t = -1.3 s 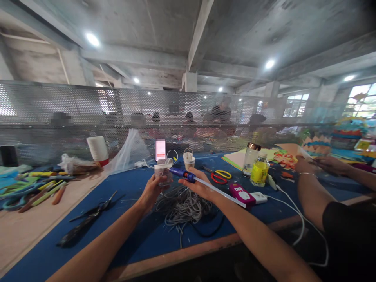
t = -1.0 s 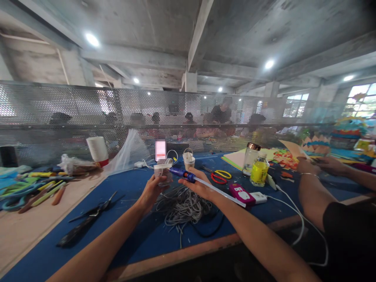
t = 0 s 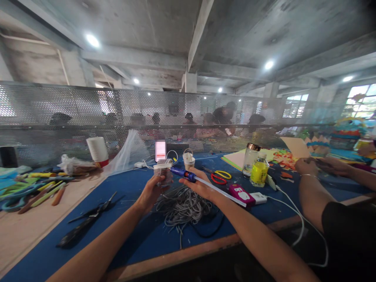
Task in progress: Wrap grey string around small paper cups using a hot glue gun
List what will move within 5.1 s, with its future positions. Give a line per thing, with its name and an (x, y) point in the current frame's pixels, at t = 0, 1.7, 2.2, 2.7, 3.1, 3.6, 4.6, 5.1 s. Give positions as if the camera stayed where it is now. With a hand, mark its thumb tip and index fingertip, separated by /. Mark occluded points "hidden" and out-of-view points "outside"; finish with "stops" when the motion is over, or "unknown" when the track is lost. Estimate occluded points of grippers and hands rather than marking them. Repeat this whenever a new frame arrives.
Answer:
small paper cup wrapped in grey string: (163, 175) (159, 172) (161, 175) (165, 176) (166, 178) (169, 179) stops
blue hot glue gun: (185, 175) (193, 164) (207, 167) (209, 171) stops
left hand: (165, 176)/(169, 172) (161, 176)/(164, 171) (164, 178)/(166, 174) (170, 178)/(170, 175) (171, 176)/(174, 176) (175, 179)/(176, 176) stops
right hand: (181, 181)/(187, 183) (190, 169)/(193, 169) (211, 174)/(213, 169) (216, 175)/(215, 171) (177, 180)/(180, 180) (178, 183)/(178, 183) (180, 175)/(181, 177) (181, 175)/(183, 176)

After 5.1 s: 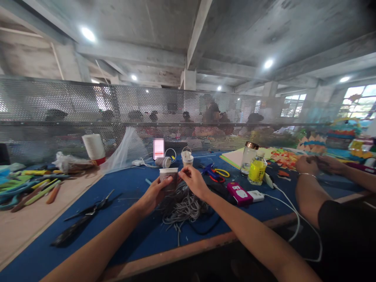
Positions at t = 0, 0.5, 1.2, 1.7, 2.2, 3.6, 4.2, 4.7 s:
right hand: (179, 173)/(181, 175) (180, 172)/(181, 174) (180, 173)/(181, 175) (180, 173)/(181, 175) (180, 173)/(181, 175) (178, 172)/(181, 175) (176, 174)/(179, 173) (173, 180)/(179, 171)

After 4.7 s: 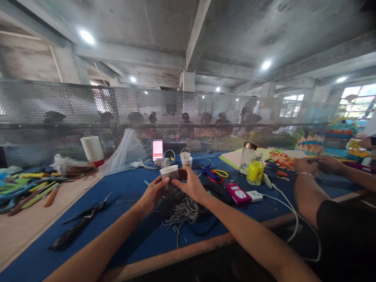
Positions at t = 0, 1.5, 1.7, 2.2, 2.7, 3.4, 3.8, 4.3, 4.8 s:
small paper cup wrapped in grey string: (170, 177) (168, 178) (168, 179) (165, 176) (162, 174) stops
blue hot glue gun: (207, 171) (207, 170) (207, 170) (210, 159) (185, 167) (180, 174) stops
left hand: (170, 178)/(174, 174) (170, 178)/(171, 176) (170, 178)/(171, 176) (166, 176)/(169, 172) (164, 174)/(165, 170) stops
right hand: (171, 182)/(178, 173) (210, 175)/(213, 169) (210, 174)/(212, 169) (209, 160)/(211, 160) (181, 173)/(181, 173) (178, 180)/(180, 179) (178, 179)/(181, 179) stops

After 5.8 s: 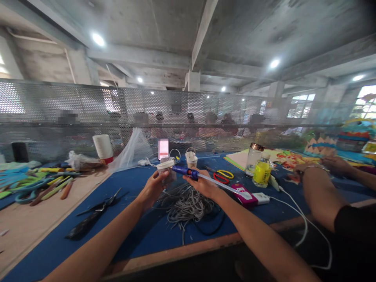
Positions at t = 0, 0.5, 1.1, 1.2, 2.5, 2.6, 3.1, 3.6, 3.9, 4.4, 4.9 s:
blue hot glue gun: (187, 172) (187, 172) (188, 171) (188, 171) (189, 170) (189, 170) (189, 170) (193, 165) (203, 160) (207, 170) (207, 173)
right hand: (184, 178)/(189, 178) (184, 177)/(189, 178) (185, 176)/(189, 177) (185, 176)/(189, 177) (186, 175)/(189, 174) (186, 175)/(189, 173) (186, 175)/(188, 173) (187, 170)/(187, 170) (201, 164)/(204, 161) (213, 174)/(214, 169) (183, 176)/(185, 173)

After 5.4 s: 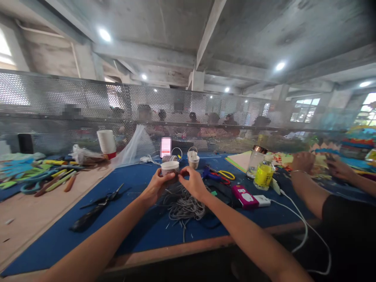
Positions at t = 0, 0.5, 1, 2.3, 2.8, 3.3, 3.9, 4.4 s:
right hand: (180, 176)/(181, 175) (183, 167)/(184, 169) (184, 167)/(185, 169) (184, 168)/(185, 170) stops

